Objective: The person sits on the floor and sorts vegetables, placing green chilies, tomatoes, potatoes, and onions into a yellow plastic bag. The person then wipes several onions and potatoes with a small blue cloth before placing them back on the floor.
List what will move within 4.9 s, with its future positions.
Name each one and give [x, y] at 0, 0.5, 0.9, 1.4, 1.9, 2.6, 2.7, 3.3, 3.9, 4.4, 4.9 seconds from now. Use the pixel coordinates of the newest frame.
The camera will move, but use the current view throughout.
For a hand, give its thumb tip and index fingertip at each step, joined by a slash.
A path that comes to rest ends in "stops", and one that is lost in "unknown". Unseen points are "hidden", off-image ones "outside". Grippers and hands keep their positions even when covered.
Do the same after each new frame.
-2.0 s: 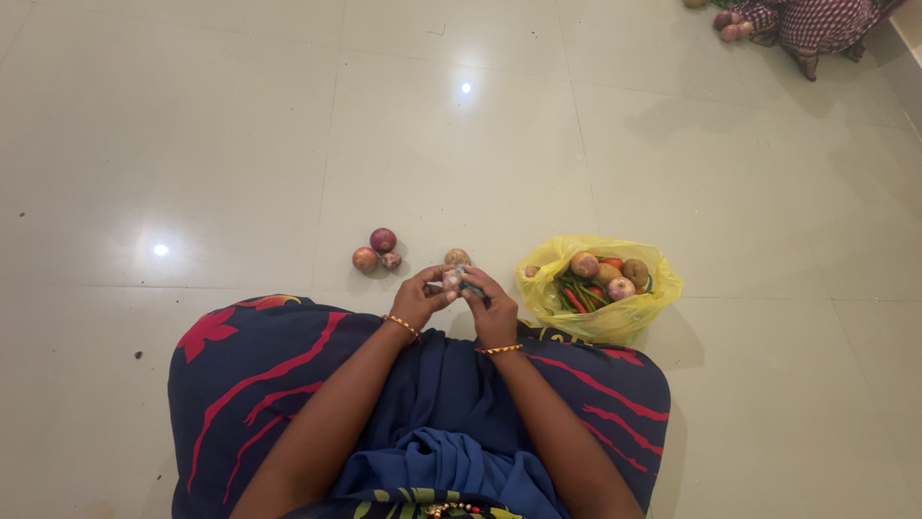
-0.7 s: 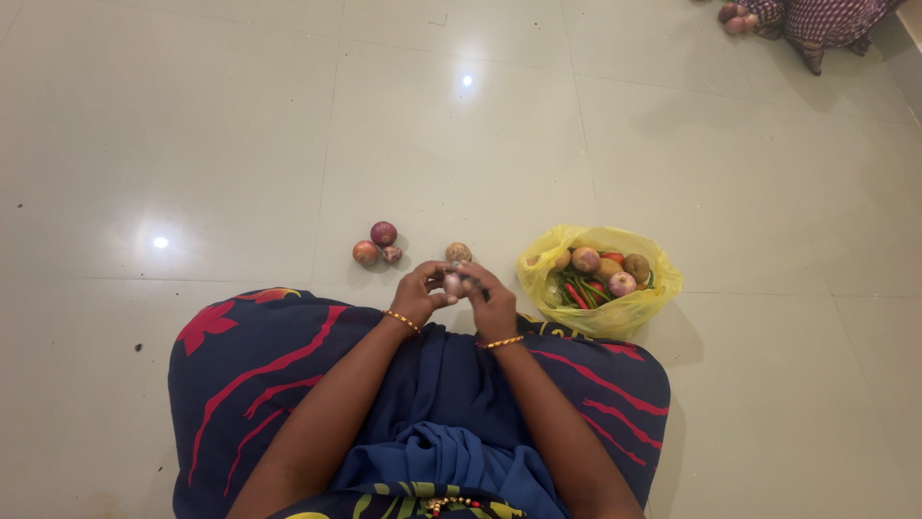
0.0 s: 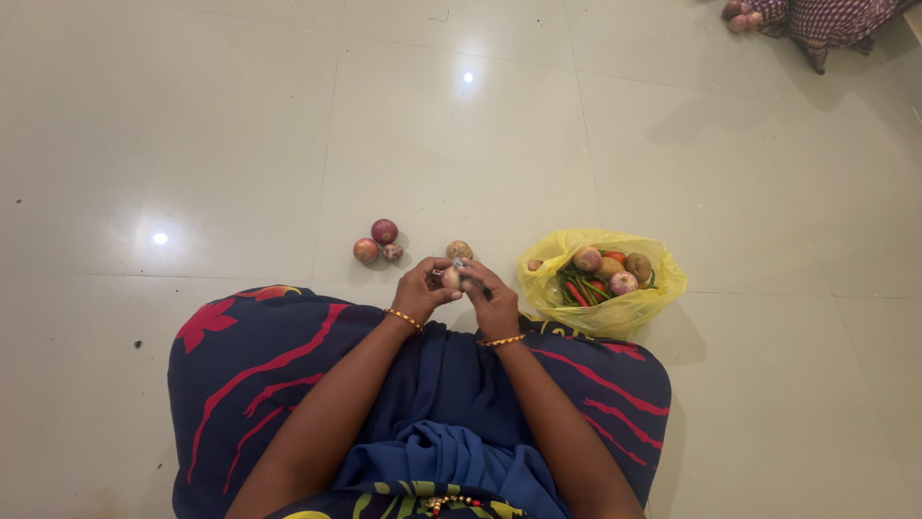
small blue cloth: [462, 271] [473, 275] [458, 275] [479, 272] [462, 273] [473, 280] [464, 277] [447, 282] [480, 282] [475, 279] [453, 272]
right hand: [466, 283]/[462, 270] [476, 277]/[471, 268] [465, 285]/[460, 268] [475, 277]/[474, 262] [463, 284]/[462, 272] [470, 285]/[465, 273] [469, 286]/[462, 276] [461, 297]/[447, 287] [471, 284]/[465, 268] [473, 284]/[466, 268] [466, 288]/[453, 276]

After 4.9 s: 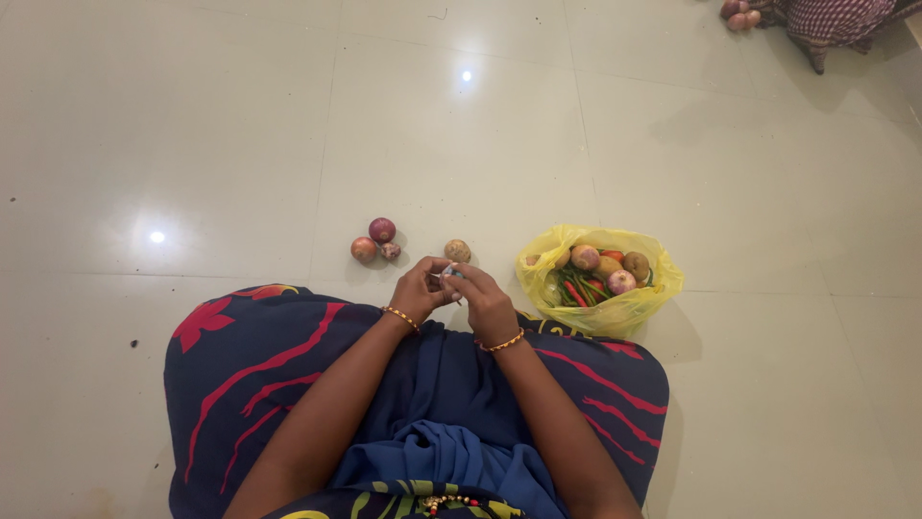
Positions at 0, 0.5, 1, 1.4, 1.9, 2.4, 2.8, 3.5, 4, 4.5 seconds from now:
pale pinkish-white onion: [449, 278] [448, 271] [444, 263] [398, 243] [353, 220] [384, 242] [357, 225] [377, 230] hidden hidden
small blue cloth: [452, 272] [492, 265] [528, 259] [629, 286] stops
dark red onion: [382, 231] [382, 231] [382, 231] [382, 231] [382, 231] [382, 231] [382, 231] [401, 218] [396, 206] hidden
left hand: [460, 294]/[450, 265] [454, 284]/[449, 267] [446, 275]/[437, 259] [406, 246]/[389, 238] [371, 227]/[346, 211] [397, 256]/[384, 236] [370, 234]/[347, 214] [375, 239]/[366, 216] [414, 249]/[403, 208] [404, 226]/[393, 200]
right hand: [466, 289]/[453, 277] [469, 283]/[464, 268] [533, 258]/[540, 240] [645, 283]/[650, 266] [645, 288]/[651, 270] [643, 288]/[647, 272] [644, 288]/[649, 272] [644, 286]/[648, 269] [638, 287]/[642, 270] [638, 285]/[641, 269]

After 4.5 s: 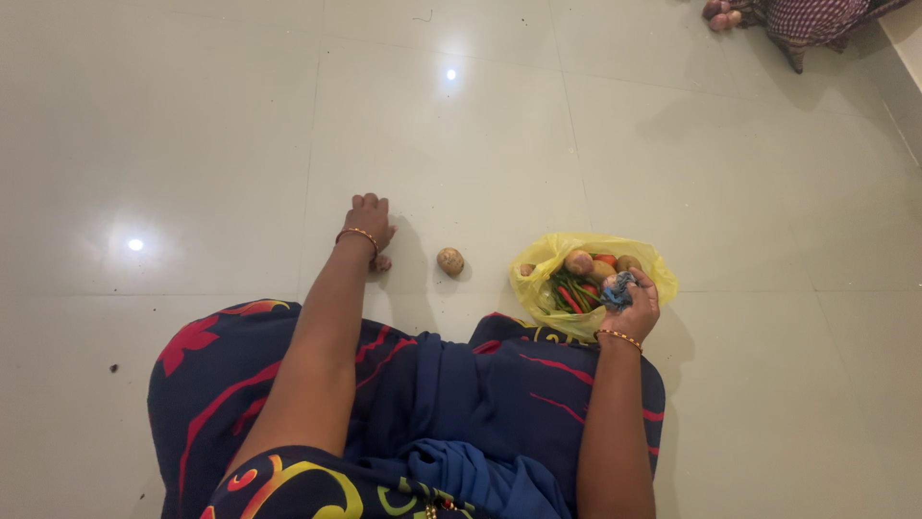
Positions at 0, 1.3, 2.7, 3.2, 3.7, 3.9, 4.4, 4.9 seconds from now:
small blue cloth: [618, 290] [561, 271] hidden [589, 297] [510, 304] [475, 290] [447, 291] [442, 294]
large brown potato: hidden hidden hidden [586, 272] [435, 291] [448, 299] [445, 298] hidden
left hand: [393, 229]/[381, 203] [392, 267]/[387, 242] [282, 197]/[292, 199] [384, 225]/[377, 215] [439, 284]/[436, 270] [458, 305]/[450, 281] [465, 313]/[458, 281] [460, 313]/[451, 277]
right hand: [631, 286]/[633, 270] [552, 273]/[564, 259] [535, 289]/[553, 270] [596, 262]/[597, 270] [534, 267]/[519, 269] [488, 283]/[480, 270] [457, 298]/[452, 288] [453, 304]/[447, 287]

